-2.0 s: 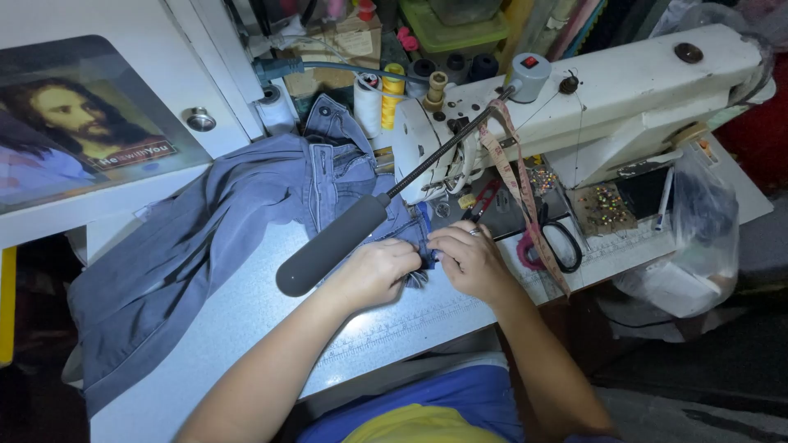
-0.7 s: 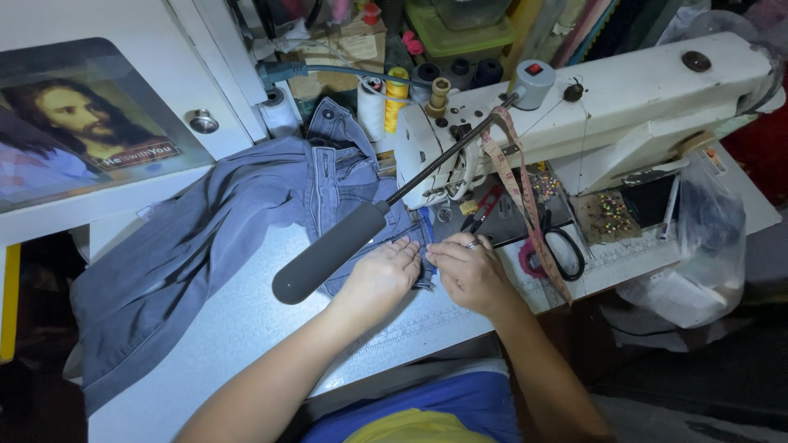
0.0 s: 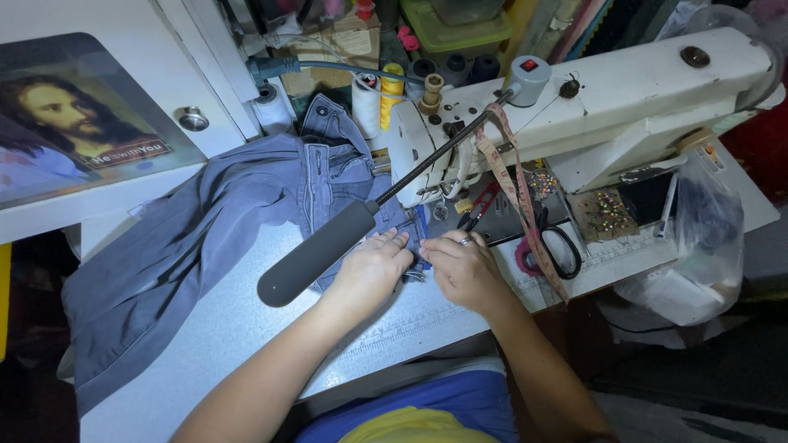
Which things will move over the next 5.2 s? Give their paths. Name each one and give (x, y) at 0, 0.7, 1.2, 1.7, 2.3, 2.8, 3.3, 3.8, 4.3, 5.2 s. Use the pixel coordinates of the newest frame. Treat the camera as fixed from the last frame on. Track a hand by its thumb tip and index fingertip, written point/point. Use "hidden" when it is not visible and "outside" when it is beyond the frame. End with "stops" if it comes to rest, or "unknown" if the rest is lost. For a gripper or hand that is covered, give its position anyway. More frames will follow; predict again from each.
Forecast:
left hand: (400, 261)/(406, 257) (399, 259)/(408, 251) (395, 256)/(408, 254) (399, 257)/(412, 255) (412, 262)/(408, 257) (404, 256)/(408, 251) (407, 250)/(408, 245) (407, 246)/(407, 239) (404, 247)/(409, 241) (402, 252)/(407, 244)
right hand: (438, 261)/(427, 263) (437, 246)/(423, 240) (440, 247)/(426, 242) (440, 248)/(424, 241) (438, 249)/(422, 244) (437, 252)/(422, 245) (434, 248)/(420, 236) stops

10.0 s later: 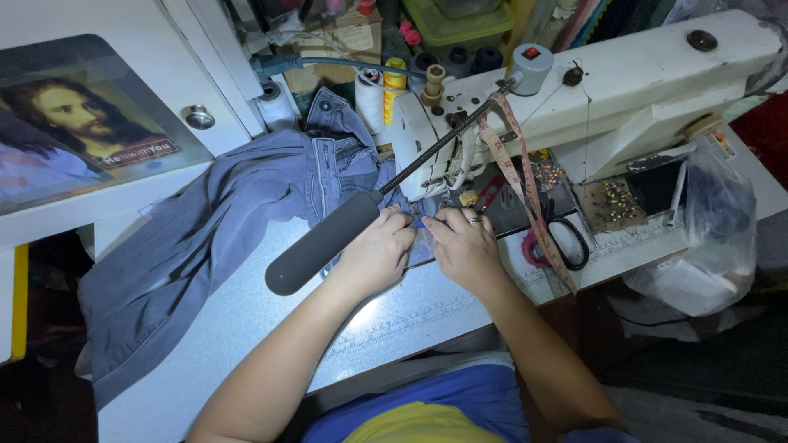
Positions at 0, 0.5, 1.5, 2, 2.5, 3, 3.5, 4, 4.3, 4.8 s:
left hand: (407, 248)/(412, 240) (406, 248)/(411, 240) (407, 249)/(413, 237) (407, 247)/(413, 237) (407, 248)/(414, 237) (408, 247)/(412, 230) (401, 236)/(408, 223) stops
right hand: (444, 241)/(428, 224) (443, 241)/(428, 223) (442, 241)/(429, 223) (440, 239)/(432, 219) (443, 238)/(428, 225) (443, 240)/(428, 227) (518, 240)/(514, 225) (628, 176)/(643, 152) (634, 173)/(639, 158) (626, 184)/(623, 175)

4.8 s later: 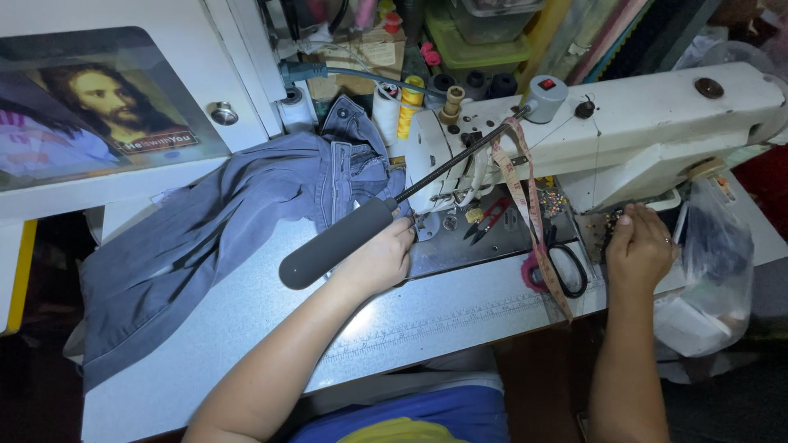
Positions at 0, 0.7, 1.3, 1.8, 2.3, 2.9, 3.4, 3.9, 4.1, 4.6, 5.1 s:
grey-blue jeans: (251, 213) (254, 213) (254, 215) (246, 219) (238, 230) (237, 228) (236, 231) (243, 239) (240, 250) (237, 279) (236, 283)
left hand: (405, 248)/(413, 235) (404, 258)/(418, 250) (410, 255)/(417, 241) (407, 262)/(417, 240) (393, 264)/(392, 229) (369, 255)/(374, 245) (367, 265)/(369, 264) (365, 287)/(362, 288) (359, 300)/(365, 302) (432, 321)/(407, 313) (413, 325)/(401, 300)
right hand: (630, 218)/(628, 209) (634, 220)/(642, 200) (639, 219)/(635, 208) (636, 224)/(656, 196) (720, 209)/(750, 183) outside (755, 143)/(758, 136) (775, 127)/(757, 121) (773, 128)/(772, 110) outside/(769, 193) (496, 237)/(481, 223)

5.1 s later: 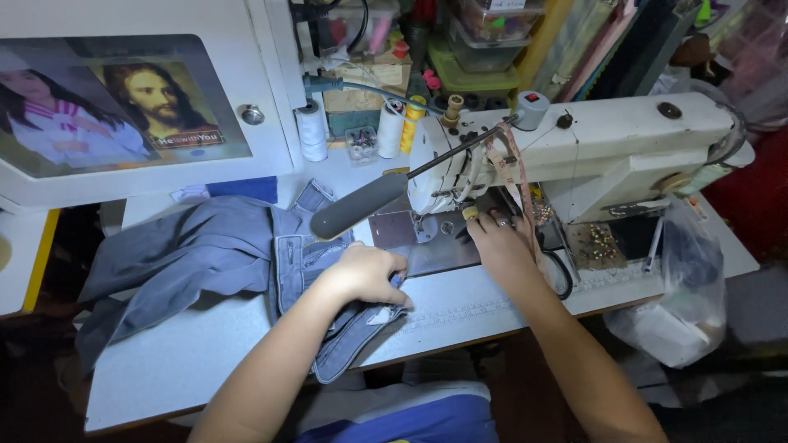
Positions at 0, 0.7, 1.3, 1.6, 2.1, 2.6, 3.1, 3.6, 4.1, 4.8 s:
grey-blue jeans: (246, 258) (247, 256) (249, 257) (248, 258) (250, 257) (252, 256) (244, 254) (247, 255) (239, 256) (249, 282)
red thread snips: (478, 226) (429, 270) (419, 268) (475, 232) (485, 243) stops
left hand: (407, 304)/(396, 284) (393, 284)/(408, 254) (392, 283)/(402, 254) (388, 262)/(402, 242) (382, 250)/(394, 242) (382, 241)/(387, 235) (378, 254)/(375, 249) (376, 250)/(375, 249) (352, 227)/(357, 205) (334, 278)/(331, 247)
right hand: (485, 236)/(470, 223) (418, 278)/(428, 262) (420, 267)/(429, 263) (445, 238)/(449, 219) (424, 232)/(426, 230) (437, 226)/(442, 230) (427, 234)/(431, 235) (429, 237)/(433, 236) (451, 222)/(455, 217) (379, 289)/(376, 277)

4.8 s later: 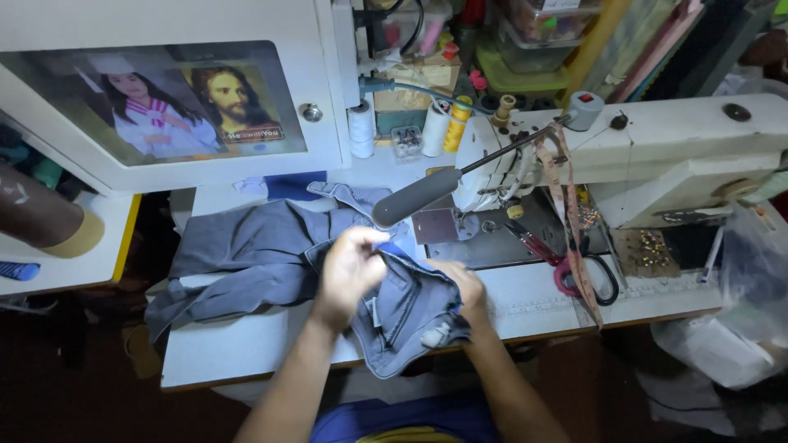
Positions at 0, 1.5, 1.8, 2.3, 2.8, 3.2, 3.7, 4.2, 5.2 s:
grey-blue jeans: (308, 265) (312, 282) (315, 276) stops
red thread snips: (531, 241) (531, 241) (531, 241) (531, 241) (520, 236) (521, 235) (477, 299) (424, 305) (400, 295)
left hand: (386, 264)/(383, 235) (388, 294)/(398, 275) (383, 262)/(377, 264) (357, 246)/(368, 238) (386, 258)/(370, 237) (373, 234)/(367, 238) (394, 255)/(392, 261) (389, 261)/(390, 263) (367, 272)/(375, 259)
right hand: (424, 279)/(422, 268) (441, 316)/(441, 292) (424, 275)/(439, 286) (378, 334)/(376, 298) (524, 247)/(527, 231) (529, 241)/(530, 234) (483, 277)/(467, 276) (419, 283)/(410, 283) (402, 305)/(404, 281)

